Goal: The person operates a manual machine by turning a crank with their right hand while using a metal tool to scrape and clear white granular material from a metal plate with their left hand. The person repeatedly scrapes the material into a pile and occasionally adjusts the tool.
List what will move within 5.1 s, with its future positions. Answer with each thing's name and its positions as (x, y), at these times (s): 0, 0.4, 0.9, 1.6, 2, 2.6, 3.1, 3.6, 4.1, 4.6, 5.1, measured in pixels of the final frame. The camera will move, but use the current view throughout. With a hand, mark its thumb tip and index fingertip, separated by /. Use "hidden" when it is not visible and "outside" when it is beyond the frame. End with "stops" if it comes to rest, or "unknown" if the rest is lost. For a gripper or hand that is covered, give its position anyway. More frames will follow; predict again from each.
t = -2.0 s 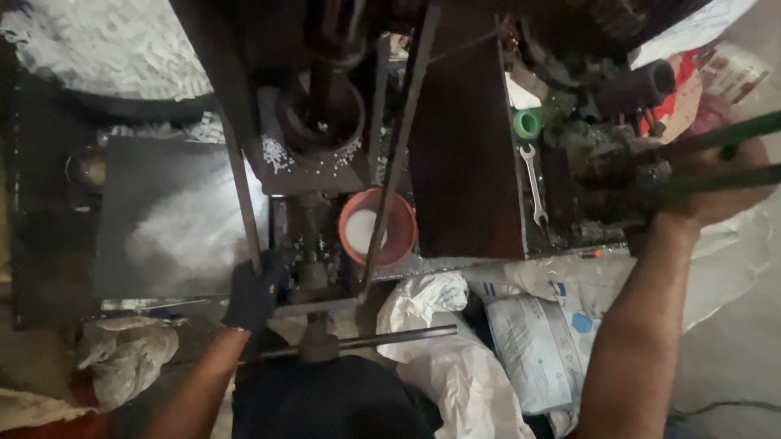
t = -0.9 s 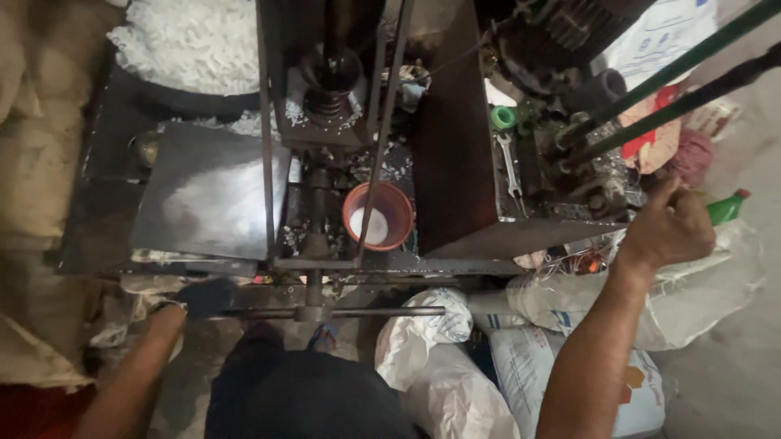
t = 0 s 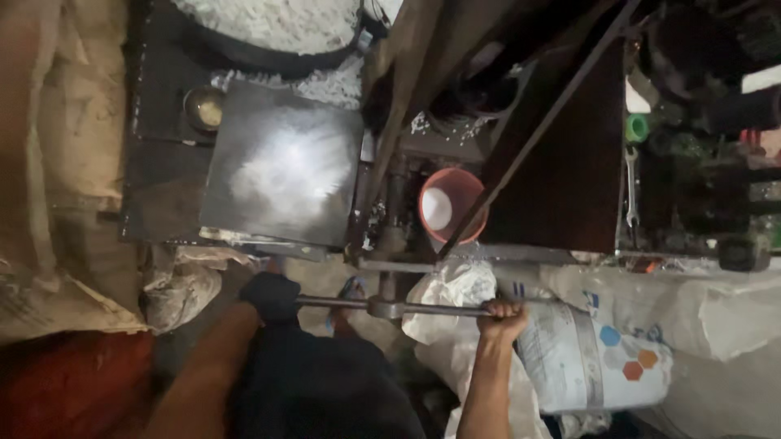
large metal mold block with pins: hidden hidden hidden hidden hidden (286, 155) (263, 159) (265, 159) (265, 159) (265, 159) (270, 180)
small metal mold half: hidden hidden hidden hidden hidden hidden (272, 174) (281, 182) (342, 157) hidden hidden
left hand: (293, 298)/(285, 295) (292, 281)/(288, 278) (285, 214)/(293, 210) (350, 177)/(358, 158) (388, 145)/(388, 125) (286, 169)/(266, 137) (212, 180)/(214, 179) (262, 232)/(263, 198) (345, 172)/(344, 148) (370, 150)/(366, 148) (305, 163)/(300, 146)
right hand: (527, 299)/(518, 307) (523, 321)/(495, 336) (243, 268)/(251, 265) (429, 166)/(435, 160) (428, 158)/(420, 155) (397, 190)/(398, 185) (244, 185)/(298, 149) (260, 204)/(304, 160) (401, 212)/(405, 209) (405, 214)/(411, 213) (408, 218)/(413, 216)

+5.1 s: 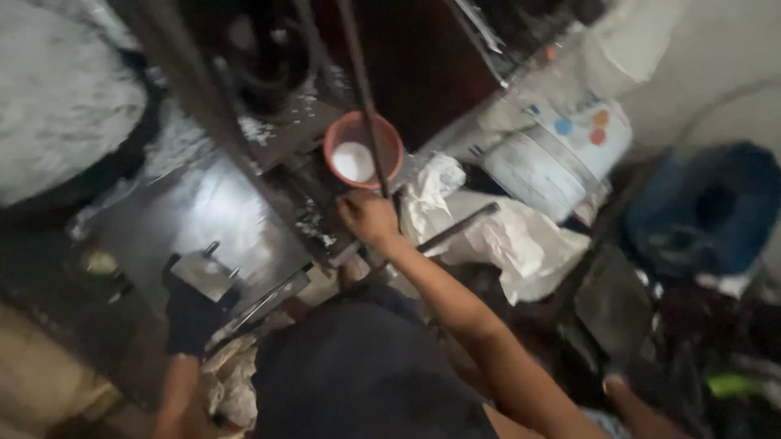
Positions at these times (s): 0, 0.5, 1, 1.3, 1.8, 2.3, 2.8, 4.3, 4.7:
large metal mold block with pins: (204, 276) (255, 271) (253, 247) (258, 248) (228, 261) (195, 243) (202, 249) (215, 247) (204, 249)
white molded plastic piece: hidden hidden hidden hidden hidden hidden (225, 259) (38, 77) hidden
left hand: (214, 242)/(195, 231) (262, 253)/(234, 230) (279, 259)/(243, 229) (283, 258)/(249, 222) (227, 283)/(197, 235) (165, 235)/(151, 233) (164, 241)/(156, 238) (198, 285)/(136, 265) (189, 273)/(146, 267)
right hand: (338, 202)/(340, 196) (349, 205)/(350, 199) (346, 203)/(350, 199) (343, 205)/(346, 198) (332, 217)/(332, 211) (202, 257)/(209, 258) (240, 260)/(239, 264) (42, 82)/(56, 94) (192, 260)/(145, 249)

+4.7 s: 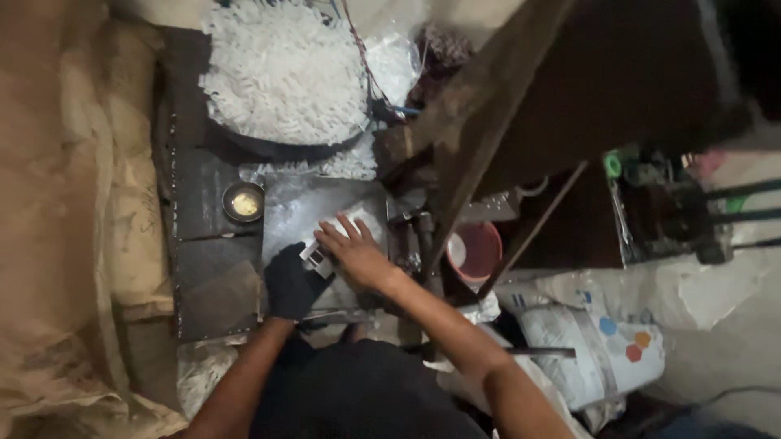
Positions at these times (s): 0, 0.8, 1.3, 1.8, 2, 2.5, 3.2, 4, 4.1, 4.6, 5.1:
steel T-bar crank handle: (458, 351) (458, 351) (458, 351) (458, 351) (458, 351) (458, 351) (458, 351) (458, 351) (458, 351) (441, 363) (428, 360)
large metal mold block with pins: (322, 254) (317, 254) (317, 254) (317, 254) (317, 254) (331, 249) (392, 198) hidden hidden hidden hidden
small metal mold half: hidden hidden hidden (372, 278) (361, 268) (355, 276) (416, 206) hidden hidden hidden hidden
left hand: (333, 271)/(310, 247) (381, 296)/(377, 277) (409, 232)/(402, 221) (354, 307)/(340, 285) (309, 285)/(304, 275) (351, 275)/(327, 244) (405, 218)/(389, 187) (414, 218)/(413, 205) (404, 222)/(405, 215) (330, 312)/(331, 308) (368, 378)/(358, 365)
right hand: (341, 264)/(321, 235) (458, 287)/(457, 295) (474, 285)/(470, 285) (385, 304)/(384, 278) (348, 275)/(373, 249) (360, 273)/(355, 264) (456, 271)/(459, 273) (458, 269)/(460, 273) (463, 273)/(464, 275) (475, 341)/(480, 333) (480, 348)/(467, 341)

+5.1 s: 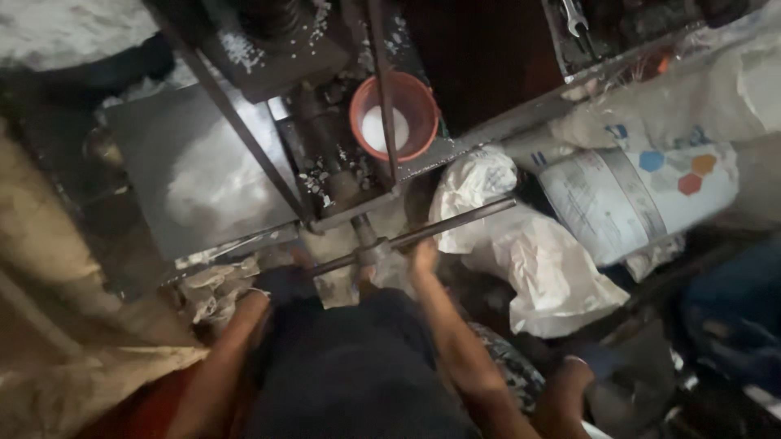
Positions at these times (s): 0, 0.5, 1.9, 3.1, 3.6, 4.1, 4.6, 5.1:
left hand: (310, 285)/(304, 274) (302, 285)/(291, 255) (309, 173)/(319, 174) (312, 169)/(322, 170) (315, 161)/(326, 173) (316, 168)/(326, 176) (311, 170)/(315, 169) (298, 269)/(291, 263)
right hand: (423, 227)/(414, 223) (501, 170)/(498, 190) outside outside outside outside outside outside

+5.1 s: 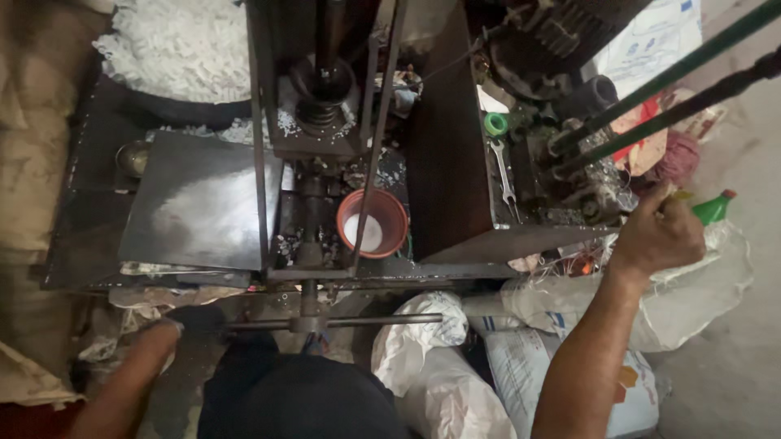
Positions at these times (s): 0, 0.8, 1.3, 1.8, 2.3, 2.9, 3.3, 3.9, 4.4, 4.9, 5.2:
steel T-bar crank handle: (309, 323) (328, 330) (318, 312) (331, 328) (320, 322) stops
large metal mold block with pins: hidden hidden hidden hidden hidden hidden (221, 181) (202, 198) (199, 189) (203, 203) (200, 200)
small metal mold half: hidden hidden hidden hidden hidden hidden hidden (208, 205) (194, 190) (178, 195) (190, 202)
thin dark control lever: (647, 221) (660, 207) (668, 198) stops
left hand: (225, 308)/(222, 302) (226, 324)/(221, 323) (228, 310)/(227, 309) (200, 227)/(209, 223) (265, 208)/(273, 198) (293, 173)/(289, 150) (220, 200)/(203, 168) (200, 212)/(176, 180) (196, 201)/(169, 176) (147, 229)/(155, 228) (150, 239)/(156, 235)
right hand: (664, 192)/(659, 208) (456, 290)/(449, 300) (331, 299)/(324, 312) (173, 299)/(185, 299) (332, 183)/(333, 185) (338, 177)/(333, 178) (328, 178)/(329, 182) (321, 196)/(324, 190) (375, 196)/(376, 195) (233, 223)/(235, 224) (167, 215)/(220, 181)

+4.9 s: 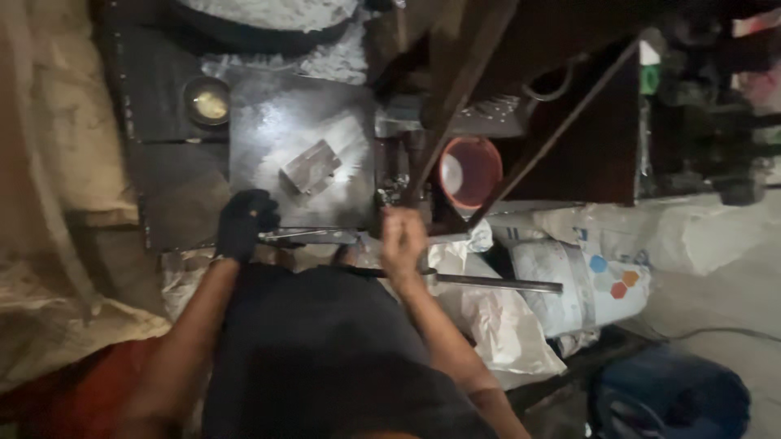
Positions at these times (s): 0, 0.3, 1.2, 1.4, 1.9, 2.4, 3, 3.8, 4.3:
large metal mold block with pins: (310, 167) (311, 166) (300, 170) (300, 170) (319, 173) (318, 183) (360, 175) (357, 189) (314, 170)
small metal mold half: (323, 182) (326, 183) (376, 160) hidden hidden hidden hidden hidden hidden
left hand: (260, 201)/(265, 198) (268, 214)/(271, 207) (381, 172)/(378, 146) (396, 145)/(393, 128) (352, 156)/(347, 142) (336, 207)/(324, 170) (373, 190)/(362, 153) (354, 210)/(360, 167) (316, 148)/(306, 133)
right hand: (392, 215)/(389, 212) (297, 195)/(347, 153) (447, 209)/(449, 208) (452, 207)/(454, 205) (459, 213)/(462, 206) (463, 213)/(465, 224) (459, 215)/(462, 222) (449, 215)/(452, 210) (330, 188)/(328, 191)

